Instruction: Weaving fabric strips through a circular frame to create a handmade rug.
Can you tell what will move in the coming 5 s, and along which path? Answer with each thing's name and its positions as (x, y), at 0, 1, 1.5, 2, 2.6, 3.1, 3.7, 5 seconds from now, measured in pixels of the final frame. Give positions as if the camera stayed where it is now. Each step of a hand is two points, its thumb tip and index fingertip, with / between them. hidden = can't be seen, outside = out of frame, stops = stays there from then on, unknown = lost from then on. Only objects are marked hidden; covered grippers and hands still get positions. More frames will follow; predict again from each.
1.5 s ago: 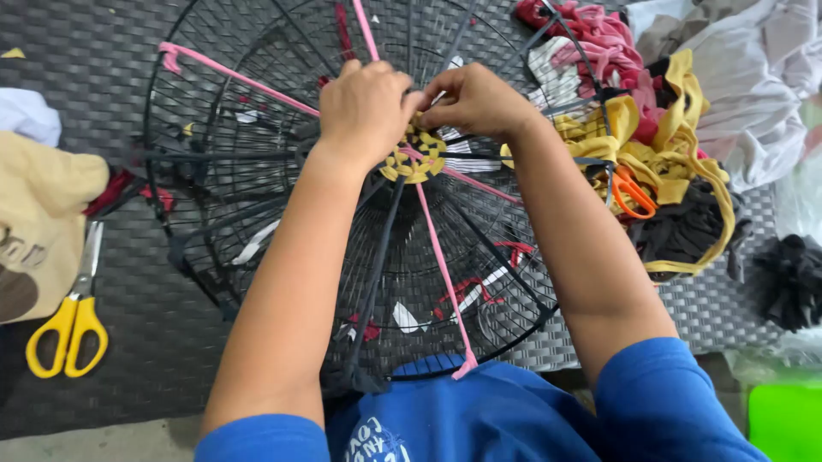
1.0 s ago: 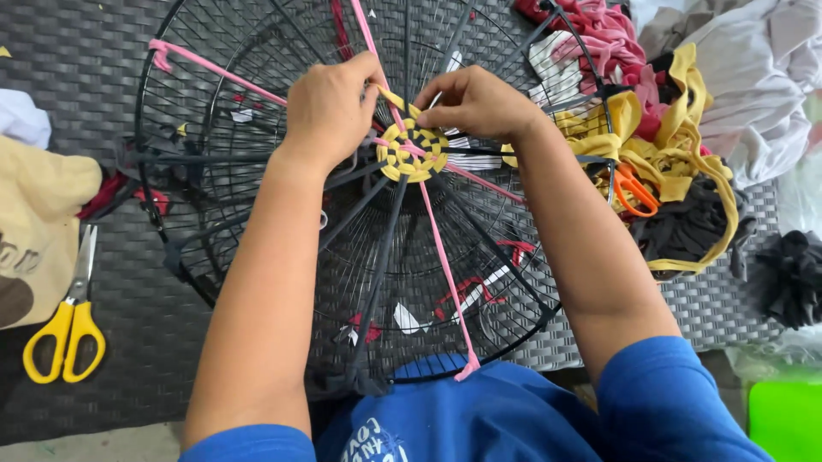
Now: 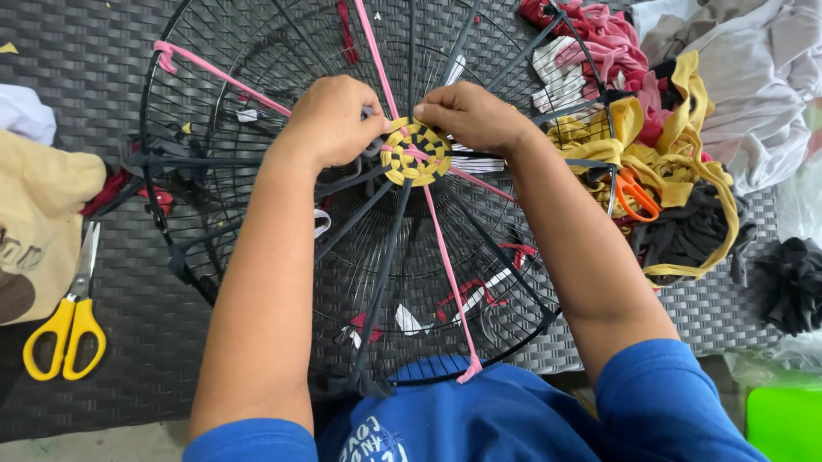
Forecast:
dark grey fabric strip: (367, 151) (369, 76) (352, 96) (363, 116) (360, 140) (358, 161) (385, 72) (327, 131)
left hand: (377, 126)/(371, 126) (324, 39)/(331, 41) (347, 103)/(356, 94) (372, 102)/(346, 54) (339, 132)/(351, 124) (345, 172)/(366, 168) (310, 132)/(319, 127) (330, 163)/(325, 74)
right hand: (420, 112)/(434, 136) (373, 92)/(357, 52) (373, 108)/(353, 86) (392, 114)/(339, 43) (400, 112)/(398, 101) (403, 94)/(397, 87) (388, 86)/(376, 55) (343, 136)/(329, 119)

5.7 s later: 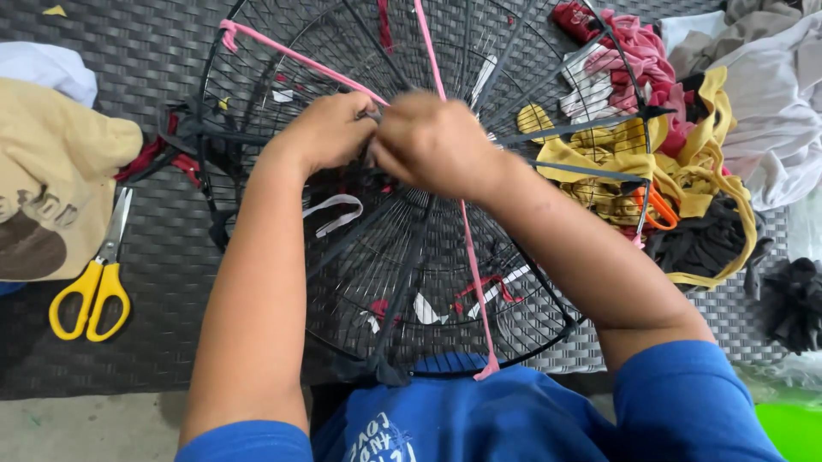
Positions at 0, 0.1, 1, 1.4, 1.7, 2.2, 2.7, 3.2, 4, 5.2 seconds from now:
dark grey fabric strip: (372, 133) (381, 125) (491, 117) (507, 120) (447, 152) (516, 113) (445, 142) (449, 140) (485, 132) (511, 149)
left hand: (376, 125)/(372, 130) (377, 122)/(381, 126) (368, 139)/(378, 89) (390, 127)/(397, 117) (391, 108)/(395, 94) (415, 133)/(418, 114) (416, 127)/(423, 117) (405, 126)/(412, 132) (421, 137)/(415, 141) (421, 129)/(415, 141)
right hand: (375, 147)/(393, 145) (376, 167)/(401, 147) (559, 106)/(551, 95) (433, 156)/(420, 135) (483, 165)/(465, 149) (432, 172)/(424, 144) (463, 143)/(457, 136) (451, 149)/(455, 104) (455, 168)/(468, 166) (428, 203)/(425, 204)

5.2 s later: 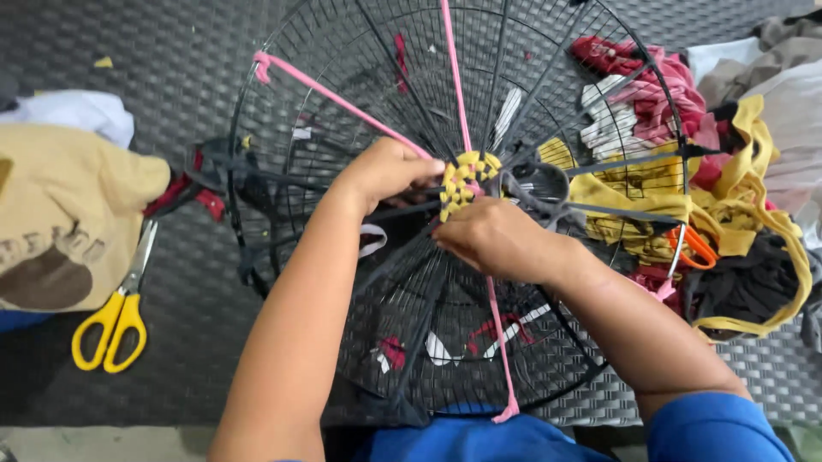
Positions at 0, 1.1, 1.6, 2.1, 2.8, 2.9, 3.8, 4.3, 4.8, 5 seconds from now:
dark grey fabric strip: (529, 187) (544, 184) (536, 189) (522, 173) (502, 215) stops
left hand: (439, 167)/(433, 177) (438, 190)/(429, 189) (445, 187)/(438, 194) (445, 183)/(444, 181) (441, 204)/(451, 174) (440, 204)/(449, 173) (440, 170)/(436, 188) (437, 180)/(443, 181) (427, 181)/(431, 177) (429, 186)/(435, 168)
right hand: (447, 242)/(444, 242) (447, 208)/(457, 204) (452, 231)/(470, 234) (468, 227)/(473, 210) (535, 238)/(506, 173) (529, 211)/(510, 190) (478, 161)/(473, 153) (474, 157)/(473, 163) (465, 164)/(471, 165) (466, 169)/(468, 168)

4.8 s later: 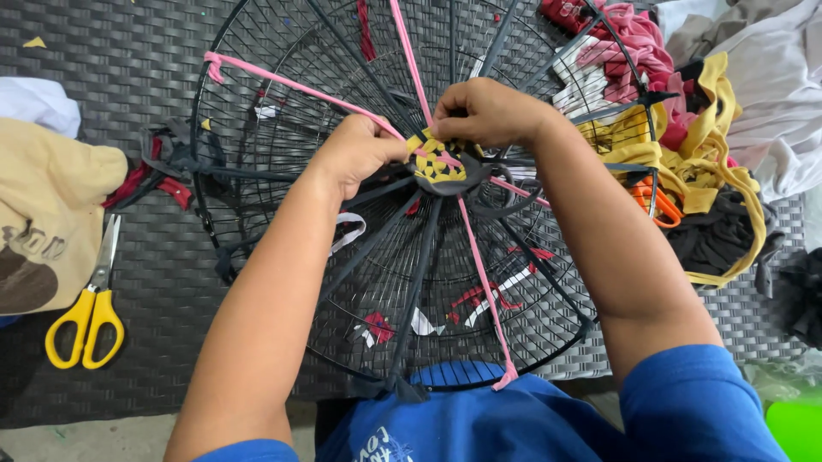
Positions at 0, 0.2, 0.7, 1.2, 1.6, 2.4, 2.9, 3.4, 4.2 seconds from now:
dark grey fabric strip: (478, 180) (478, 180) (478, 180) (478, 180) (478, 180) (480, 114) (477, 114) (482, 147) (471, 144)
left hand: (400, 155)/(404, 151) (402, 160)/(408, 141) (409, 144)/(410, 147) (418, 151)/(421, 156) (412, 147)/(409, 144) (415, 153)/(404, 156) (413, 156)/(408, 160) (413, 173)/(414, 172) (421, 169)/(411, 164)
right hand: (437, 135)/(444, 136) (438, 140)/(441, 139) (437, 128)/(427, 125) (436, 140)/(432, 147) (426, 128)/(424, 129) (440, 194)/(453, 194) (454, 201)/(462, 192) (525, 111)/(490, 78) (489, 201)/(464, 163)

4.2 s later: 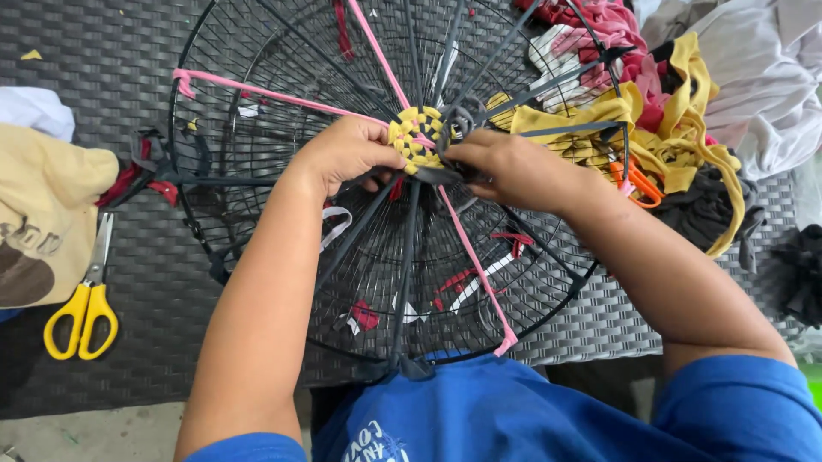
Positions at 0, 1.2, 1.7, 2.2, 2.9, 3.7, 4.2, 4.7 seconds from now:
dark grey fabric strip: (457, 136) (414, 137) (418, 147) (436, 144) (432, 148) (437, 155) (427, 92) (416, 144)
left hand: (408, 163)/(398, 158) (396, 146)/(405, 142) (400, 150)/(407, 136) (399, 155)/(410, 138) (389, 159)/(403, 140) (391, 162)/(402, 147) (385, 159)/(400, 151) (389, 153)/(407, 143)
right hand: (476, 192)/(450, 154) (430, 170)/(420, 160) (386, 197)/(374, 197) (383, 213)/(388, 213) (458, 163)/(449, 126) (492, 156)/(466, 121) (457, 89)/(428, 71) (392, 194)/(366, 191)

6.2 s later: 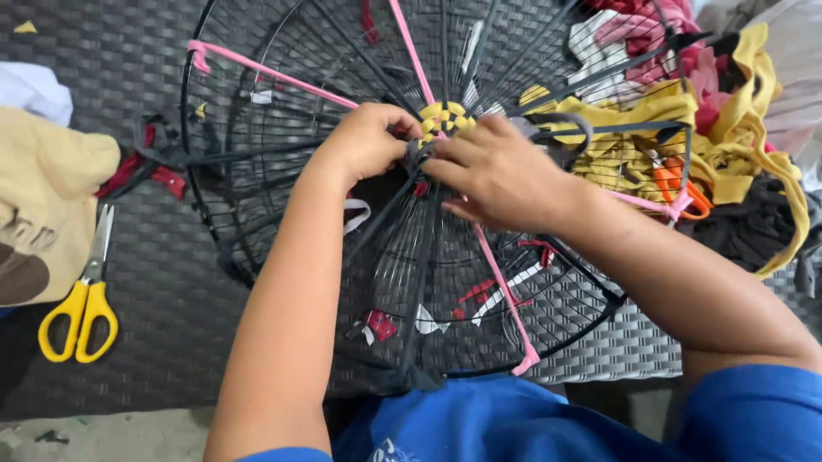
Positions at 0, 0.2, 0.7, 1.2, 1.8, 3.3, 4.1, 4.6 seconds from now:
dark grey fabric strip: (527, 128) (458, 168) (545, 116) (531, 122) (529, 116) (536, 123) (441, 131) (447, 188)
left hand: (405, 153)/(418, 143) (406, 161)/(416, 144) (412, 156)/(419, 144) (412, 151)/(419, 138) (417, 172)/(413, 140) (445, 177)/(452, 177) (430, 183)/(444, 158) (428, 181)/(462, 123)
right hand: (454, 202)/(428, 161) (476, 171)/(473, 165) (444, 173)/(431, 161) (447, 184)/(461, 207) (451, 199)/(458, 196) (540, 126)/(526, 106) (469, 152)/(456, 122) (468, 214)/(450, 210)

